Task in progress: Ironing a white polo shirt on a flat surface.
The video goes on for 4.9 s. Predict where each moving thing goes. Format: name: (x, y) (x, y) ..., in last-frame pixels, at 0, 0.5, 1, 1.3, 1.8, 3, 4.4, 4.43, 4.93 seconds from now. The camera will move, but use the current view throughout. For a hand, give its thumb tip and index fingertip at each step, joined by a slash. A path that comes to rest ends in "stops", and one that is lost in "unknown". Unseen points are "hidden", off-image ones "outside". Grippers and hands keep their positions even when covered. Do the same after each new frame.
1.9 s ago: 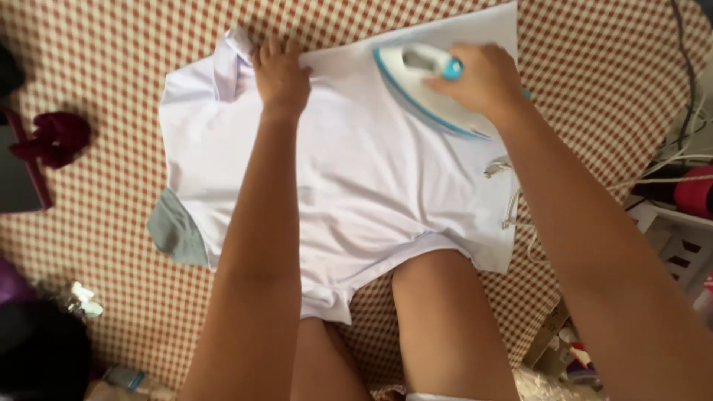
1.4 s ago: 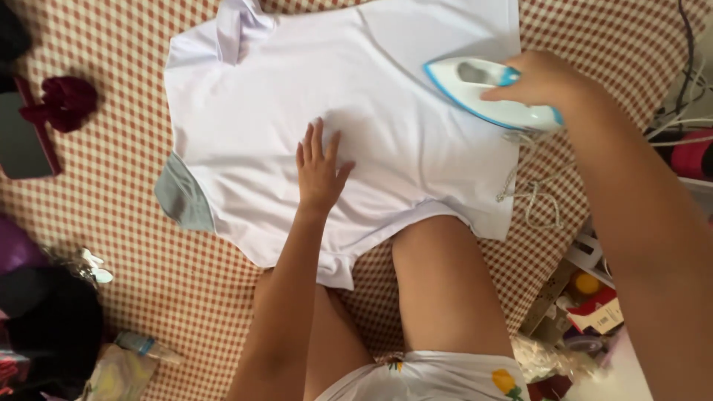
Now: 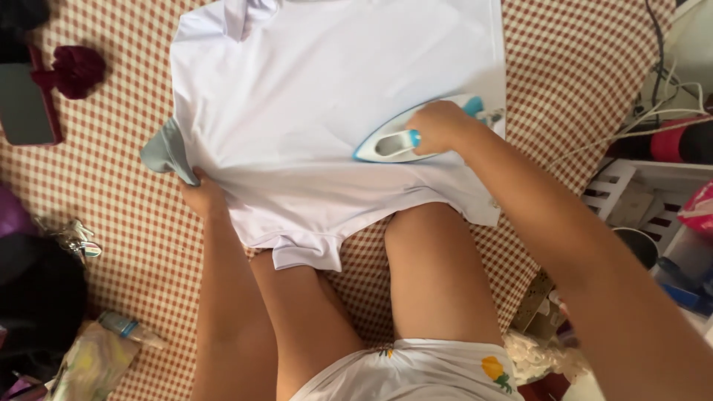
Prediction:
white and blue iron: (421, 131) (516, 87) (600, 45) (608, 52) (608, 52) (608, 52) (608, 52) (608, 52) (582, 5)
white polo shirt with grey collar: (332, 117) (349, 101) (349, 101) (349, 101) (351, 150) (342, 163) (368, 164) stops
left hand: (195, 166)/(185, 164) (289, 137)/(266, 104) (315, 140)/(301, 116) (256, 188)/(223, 191) (249, 247)/(247, 245) (224, 14)/(218, 19) (391, 41)/(383, 10) (411, 40)/(408, 12) (457, 54)/(468, 25)
right hand: (418, 146)/(420, 135) (521, 78)/(536, 76) (577, 58)/(604, 48) (526, 163)/(533, 170) (550, 209)/(566, 204) (316, 35)/(325, 33) (589, 69)/(637, 81) (583, 66)/(628, 73) (570, 14)/(600, 7)

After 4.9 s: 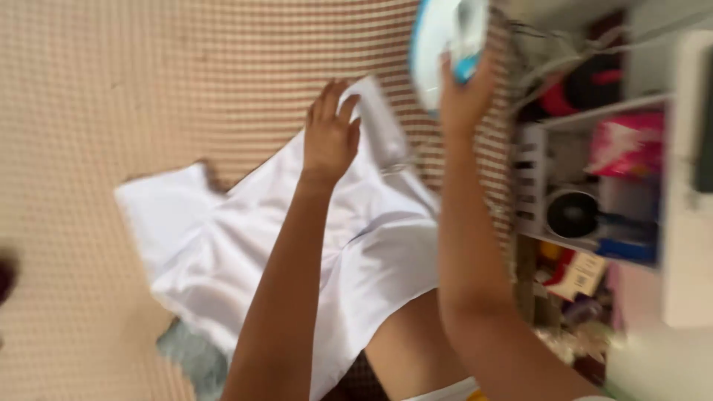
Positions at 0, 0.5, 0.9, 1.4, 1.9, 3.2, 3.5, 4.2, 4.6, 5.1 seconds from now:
white and blue iron: (448, 47) (200, 136) (192, 190) (187, 200) (189, 201) hidden (192, 156) (191, 207) (191, 208) (262, 149)
left hand: (355, 121)/(353, 96) (201, 233)/(184, 239) (221, 244)/(220, 249) (212, 244)/(214, 248) stops
right hand: (445, 53)/(470, 38) (205, 176)/(209, 141) (196, 205)/(198, 176) (209, 218)/(208, 189) (205, 218)/(206, 187) unknown

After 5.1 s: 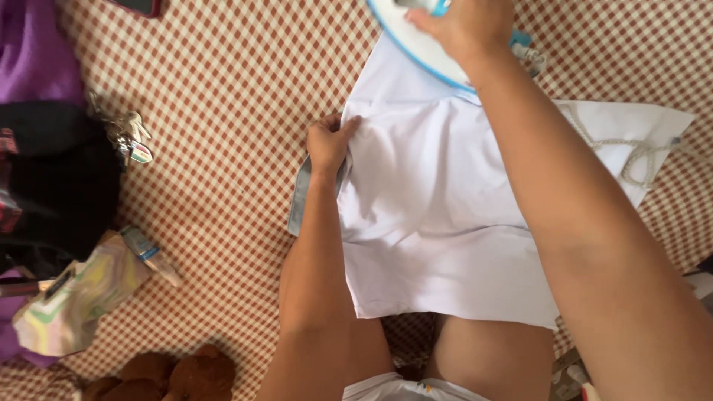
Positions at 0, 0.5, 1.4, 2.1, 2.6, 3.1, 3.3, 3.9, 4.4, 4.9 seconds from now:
white and blue iron: (583, 84) outside outside outside outside outside stops
white polo shirt with grey collar: (455, 195) (455, 195) (455, 195) (455, 195) (455, 195) (455, 195) (455, 195) (484, 176) outside (437, 184)
left hand: (357, 119)/(355, 123) (354, 131)/(343, 135) (582, 208)/(600, 197) (559, 193)/(572, 181) (633, 141)/(659, 98) (602, 125)/(626, 82) (411, 135)/(371, 102) (290, 175)/(296, 168) unknown

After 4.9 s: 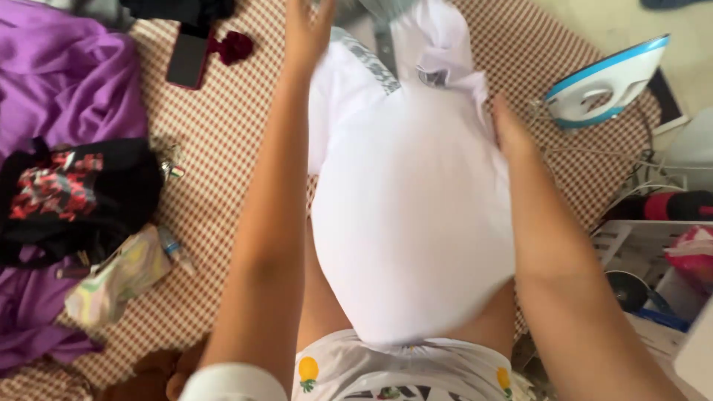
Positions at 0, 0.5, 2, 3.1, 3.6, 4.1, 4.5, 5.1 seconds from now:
white polo shirt with grey collar: (401, 173) (411, 137) (420, 132) (401, 200) (404, 210) (402, 208) (397, 192) (398, 190)
left hand: outside (356, 196)/(344, 201) (303, 134)/(310, 148) (294, 263)/(292, 263) (268, 246)/(263, 230) (472, 139)/(477, 116) (472, 136)/(474, 109) (494, 139)/(493, 108)
right hand: (499, 93)/(473, 105) (484, 177)/(493, 186) (534, 117)/(547, 119) (520, 305)/(516, 302) (551, 265)/(558, 254) (517, 142)/(521, 149) (556, 166)/(560, 168) (510, 160)/(521, 163)

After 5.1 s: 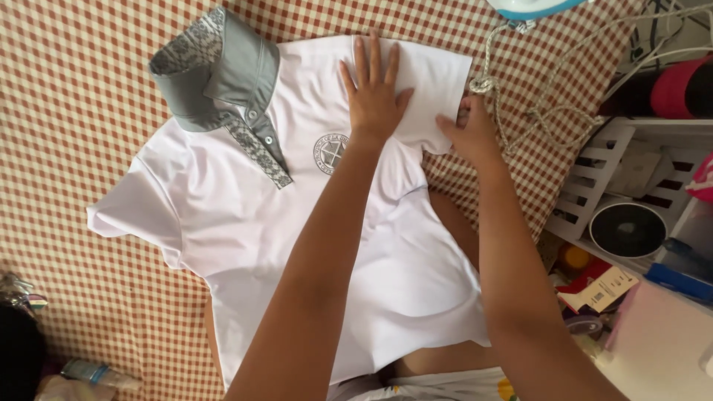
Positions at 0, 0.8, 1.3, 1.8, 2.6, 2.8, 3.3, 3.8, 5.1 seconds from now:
white and blue iron: (535, 7) (526, 0) (494, 52) (452, 117) (432, 129) (408, 99) (412, 110) (434, 137) (350, 92)
white polo shirt with grey collar: (317, 212) (317, 220) (317, 220) (317, 220) (317, 220) (317, 220) (317, 220) (317, 220) (326, 196)
left hand: (412, 93)/(396, 47) (391, 105)/(367, 50) (377, 129)/(355, 90) (378, 131)/(355, 91) (377, 136)/(357, 92) (377, 136)/(357, 90) (377, 136)/(355, 85) (370, 138)/(354, 83) (274, 25)/(262, 20)
right hand: (440, 115)/(455, 110) (532, 12)/(582, 1) (505, 39)/(535, 12) (457, 110)/(483, 87) (442, 124)/(460, 102) (417, 79)/(436, 53) (418, 102)/(440, 78) (441, 122)/(460, 99) (370, 71)/(403, 62)

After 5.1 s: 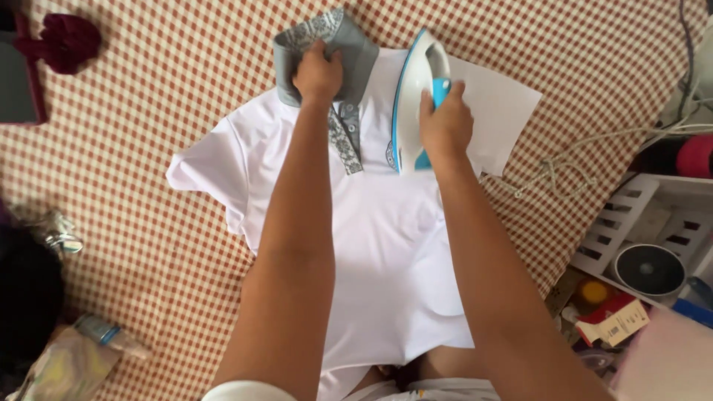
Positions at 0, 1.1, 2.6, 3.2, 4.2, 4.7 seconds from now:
white and blue iron: (421, 102) (390, 146) (428, 132) (419, 149) (335, 204) (335, 198)
white polo shirt with grey collar: (362, 206) (364, 210) (364, 207) (355, 214) (364, 211) (372, 195)
left hand: (340, 54)/(330, 49) (344, 66)/(334, 56) (331, 50)/(320, 53) (309, 92)/(295, 67) (256, 105)/(235, 81) (302, 45)/(292, 38)
right hand: (424, 96)/(452, 93) (390, 145)/(412, 133) (425, 127)/(452, 114) (416, 146)/(433, 126) (332, 206)/(351, 190) (333, 200)/(353, 187)

